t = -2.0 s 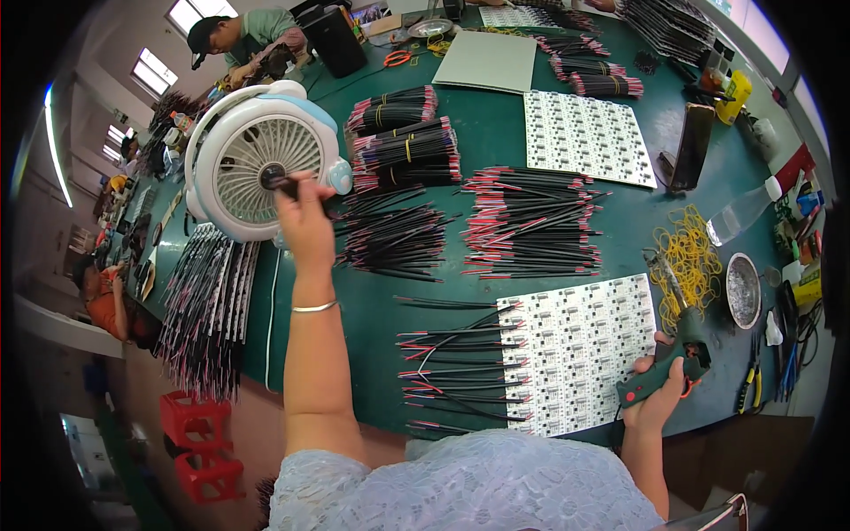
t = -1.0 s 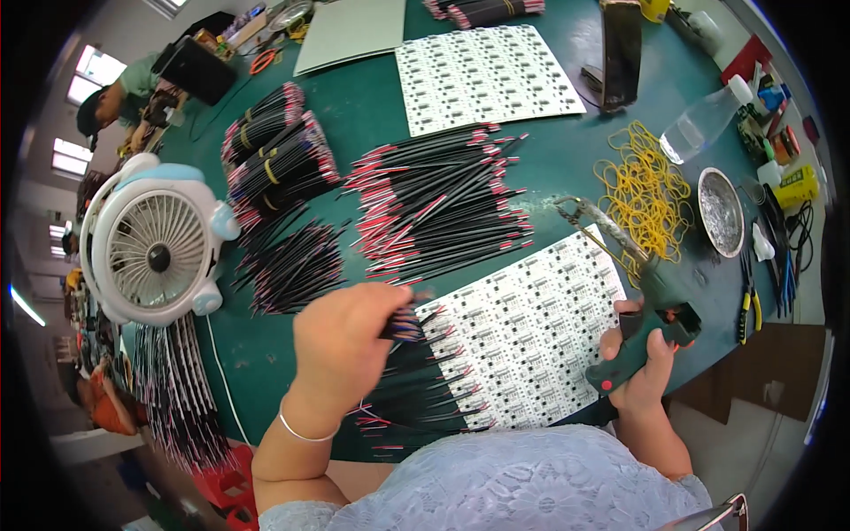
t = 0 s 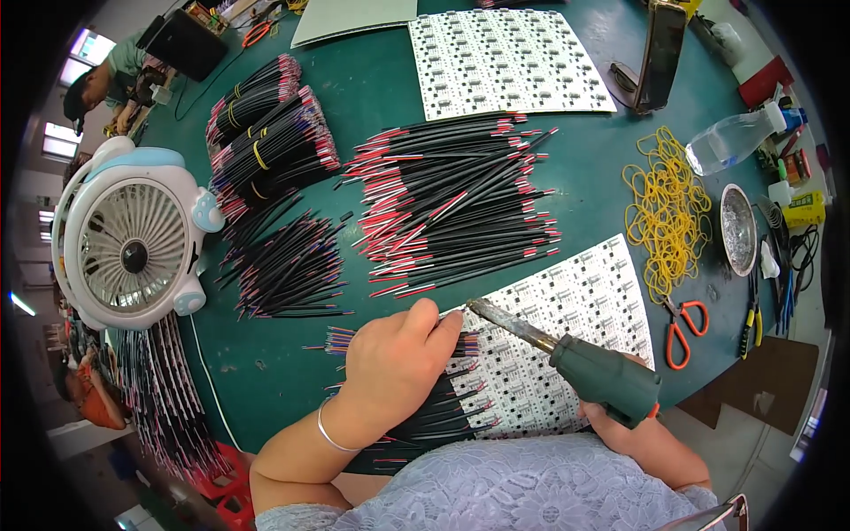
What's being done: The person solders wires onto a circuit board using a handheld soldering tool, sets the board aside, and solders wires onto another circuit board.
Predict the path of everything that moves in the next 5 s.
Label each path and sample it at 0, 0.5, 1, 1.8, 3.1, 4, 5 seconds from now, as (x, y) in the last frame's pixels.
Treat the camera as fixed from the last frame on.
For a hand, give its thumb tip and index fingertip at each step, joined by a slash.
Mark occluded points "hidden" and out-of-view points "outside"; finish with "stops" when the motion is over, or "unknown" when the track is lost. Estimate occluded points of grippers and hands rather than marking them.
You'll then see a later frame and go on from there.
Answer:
green soldering gun: (590, 369) (581, 375) (584, 370) (594, 373) (615, 387) (588, 390) (588, 398)
handful of black wires: (398, 344) (398, 343) (399, 345) (398, 336) (399, 360) (407, 358) (409, 361)
left hand: (437, 340)/(454, 318) (440, 337)/(451, 317) (439, 337)/(452, 317) (436, 332)/(454, 319) (430, 361)/(449, 343) (447, 360)/(459, 338) (447, 363)/(462, 343)
right hand: (576, 414)/(575, 384) (576, 410)/(567, 390) (573, 408)/(573, 379) (578, 418)/(578, 388) (593, 427)/(593, 391) (580, 423)/(577, 401) (581, 432)/(578, 407)

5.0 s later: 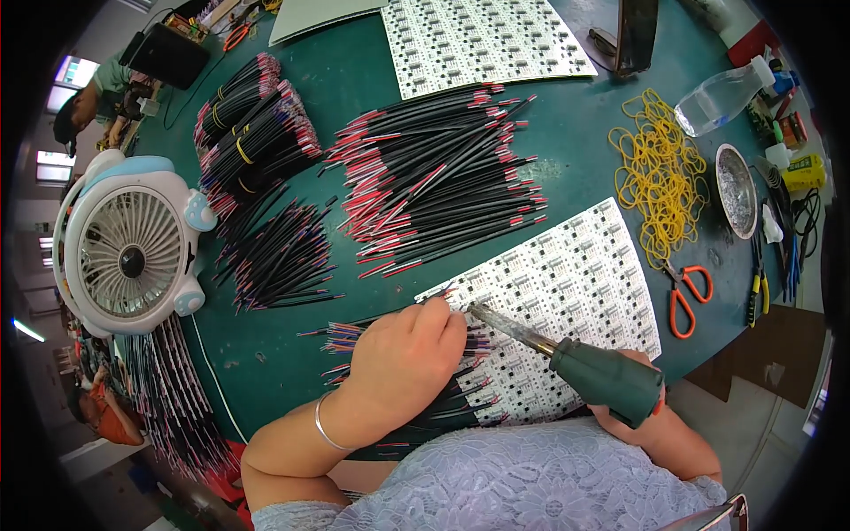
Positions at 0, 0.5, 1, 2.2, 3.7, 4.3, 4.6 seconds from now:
green soldering gun: (591, 372) (631, 354) (618, 385) (584, 397) (620, 385) (591, 393) (589, 395)
handful of black wires: (402, 341) (402, 340) (404, 360) stops
left hand: (441, 342)/(455, 320) (442, 343)/(456, 318) (437, 354)/(463, 327) (450, 349)/(464, 335) stops
right hand: (586, 408)/(581, 382) (618, 398)/(603, 350) (595, 419)/(593, 396) (587, 422)/(576, 403) (592, 424)/(590, 402) (582, 422)/(581, 403) (581, 424)/(579, 408)

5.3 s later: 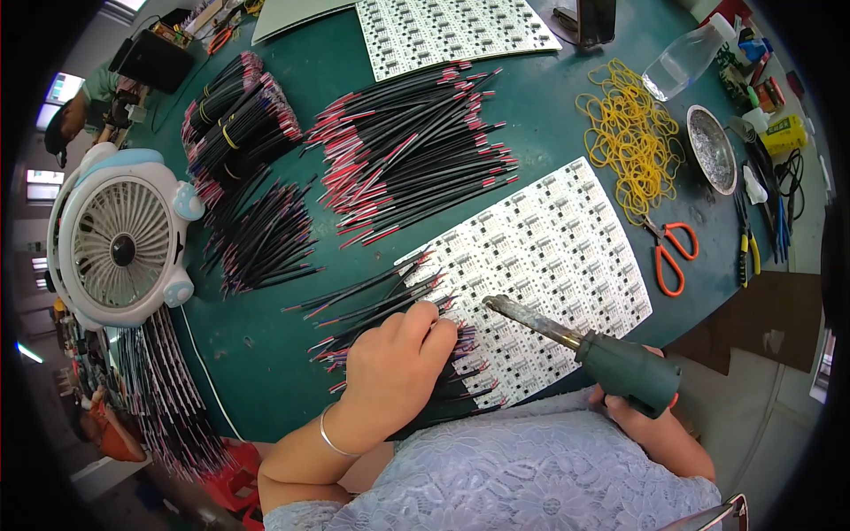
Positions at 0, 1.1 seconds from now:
green soldering gun: (614, 362) (588, 370)
right hand: (595, 400)/(596, 370) (584, 402)/(582, 379)

